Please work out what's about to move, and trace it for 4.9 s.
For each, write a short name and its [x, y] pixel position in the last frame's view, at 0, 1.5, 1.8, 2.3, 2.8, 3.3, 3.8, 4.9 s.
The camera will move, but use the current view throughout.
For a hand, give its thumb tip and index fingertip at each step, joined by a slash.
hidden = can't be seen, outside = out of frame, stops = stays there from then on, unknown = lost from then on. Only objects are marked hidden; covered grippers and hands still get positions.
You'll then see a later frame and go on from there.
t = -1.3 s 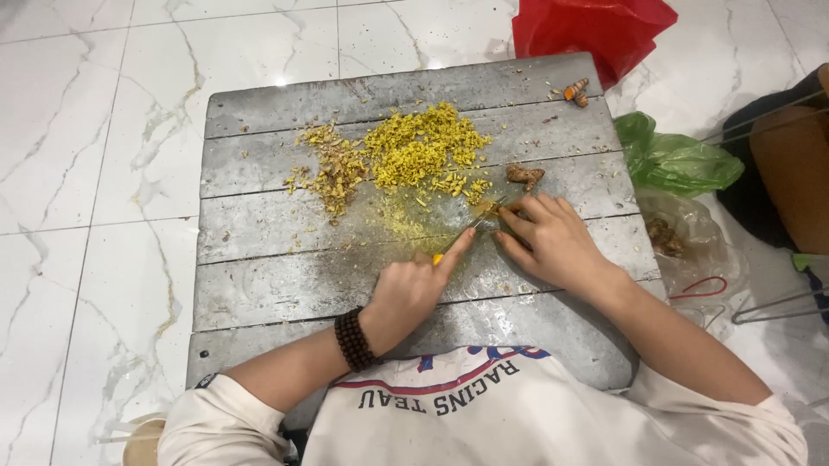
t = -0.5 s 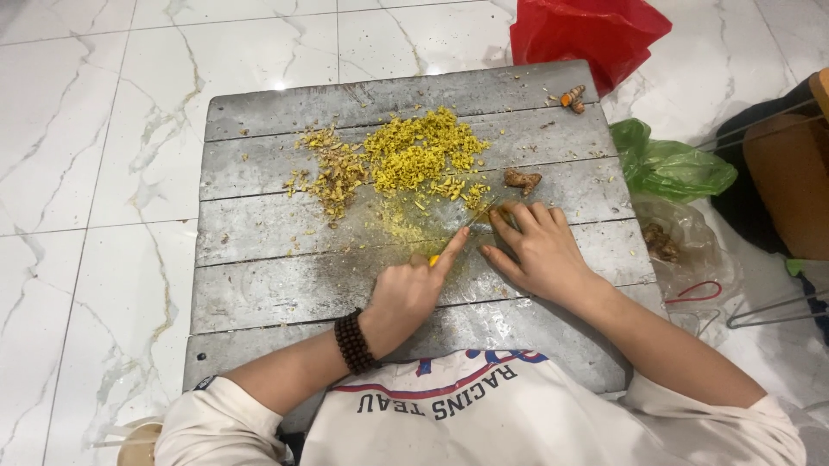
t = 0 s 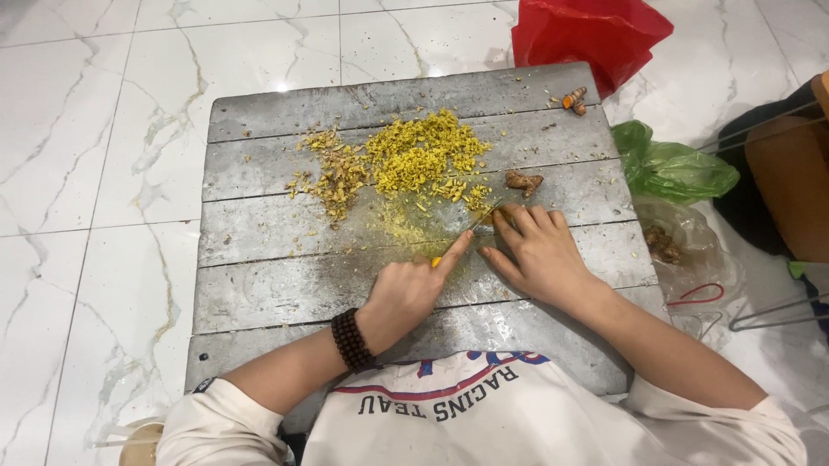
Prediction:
left hand: [429, 270]/[467, 231] [431, 270]/[464, 234] [427, 272]/[464, 232] [426, 273]/[459, 230] [431, 270]/[461, 237] [438, 271]/[461, 246] [431, 269]/[459, 228] [424, 270]/[463, 232]
right hand: [486, 251]/[495, 217] [490, 249]/[493, 222] [488, 250]/[491, 218] [486, 250]/[489, 218] [441, 203]/[437, 189] [432, 201]/[430, 196] [510, 228]/[506, 220] [495, 238]/[493, 225]

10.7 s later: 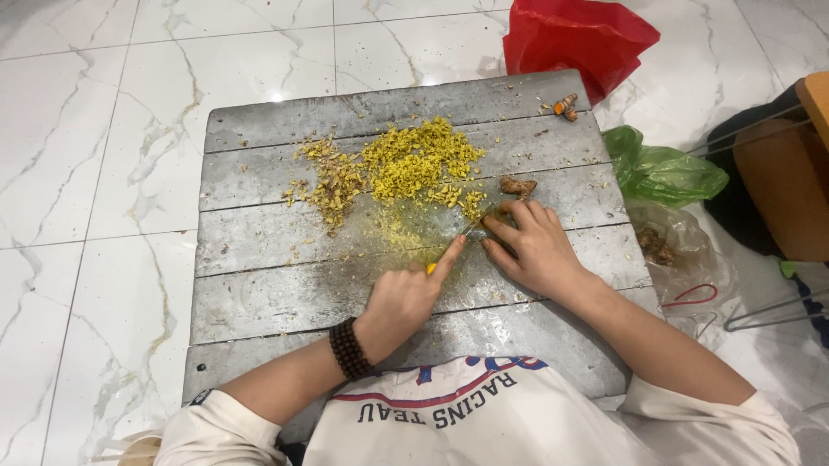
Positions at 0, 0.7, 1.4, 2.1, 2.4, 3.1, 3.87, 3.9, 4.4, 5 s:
small knife with yellow handle: [451, 249] [448, 246] [451, 252] [435, 246] [439, 234] [446, 238] [447, 241] stops
left hand: [424, 278]/[461, 238] [422, 273]/[455, 233] [427, 278]/[461, 239] [419, 270]/[439, 236] [424, 249]/[431, 231] [419, 260]/[447, 236] [419, 261]/[451, 235] stops
right hand: [487, 242]/[485, 224] [497, 230]/[491, 218] [468, 209]/[463, 200] [488, 204]/[489, 200] [483, 226]/[484, 219] [486, 234]/[489, 230] stops

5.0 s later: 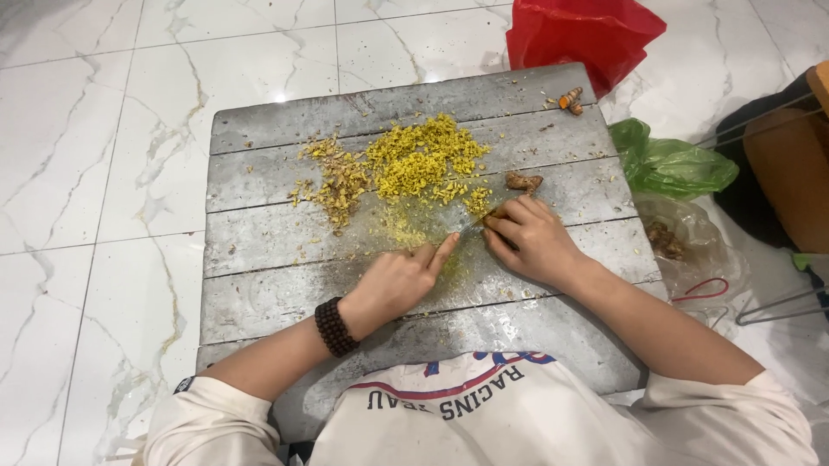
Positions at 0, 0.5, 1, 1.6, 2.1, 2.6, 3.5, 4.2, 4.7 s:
right hand: [487, 231]/[488, 226] [488, 231]/[487, 225] [488, 222]/[491, 220] [487, 223]/[494, 224] [485, 221]/[496, 224] [488, 221]/[496, 223] [492, 222]/[496, 222] [492, 223]/[496, 225] [506, 226]/[503, 218]

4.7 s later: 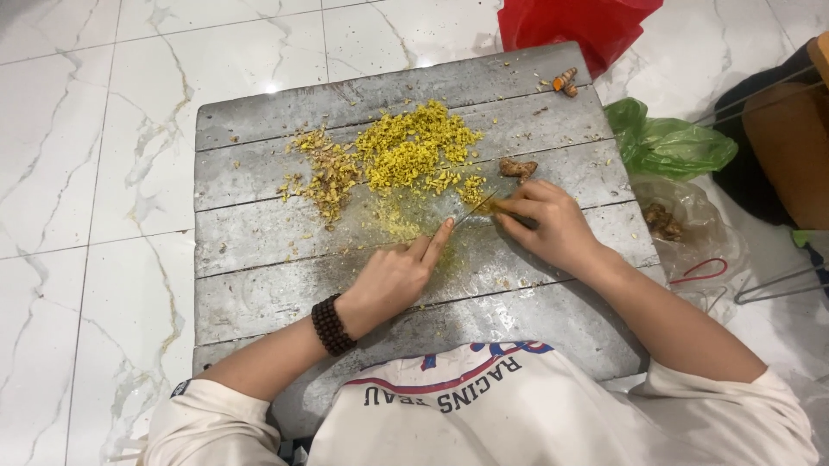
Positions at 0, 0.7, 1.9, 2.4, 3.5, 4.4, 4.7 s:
left hand: [420, 253]/[448, 219] [420, 250]/[451, 221] [420, 255]/[453, 222] [428, 257]/[462, 226] stops
right hand: [502, 216]/[499, 207] [488, 225]/[488, 215] [496, 222]/[495, 212] [497, 221]/[497, 215] [499, 226]/[497, 218] stops

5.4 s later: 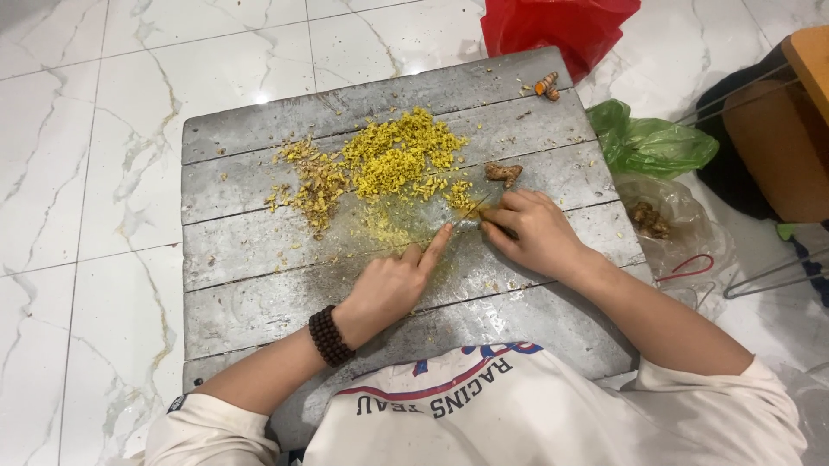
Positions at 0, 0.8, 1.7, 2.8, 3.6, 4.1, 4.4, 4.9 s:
small knife with yellow handle: [447, 229] [448, 231] [434, 230] [372, 217] [365, 217] [387, 221] [409, 218] [417, 198]
small peeled turmeric piece: [483, 215] [482, 213] [479, 213] [471, 211] [467, 203] [481, 205] stops
left hand: [418, 259]/[448, 225] [414, 260]/[450, 226] [403, 254]/[435, 223] [354, 229]/[363, 215] [352, 232]/[347, 224] [368, 223]/[368, 223] [401, 215]/[409, 216] [417, 196]/[417, 200]
right hand: [487, 227]/[485, 219] [481, 228]/[481, 217] [486, 223]/[485, 217] [477, 218]/[476, 215] [462, 233]/[454, 211] [486, 204]/[480, 196] [483, 208]/[483, 205] [484, 205]/[485, 202]

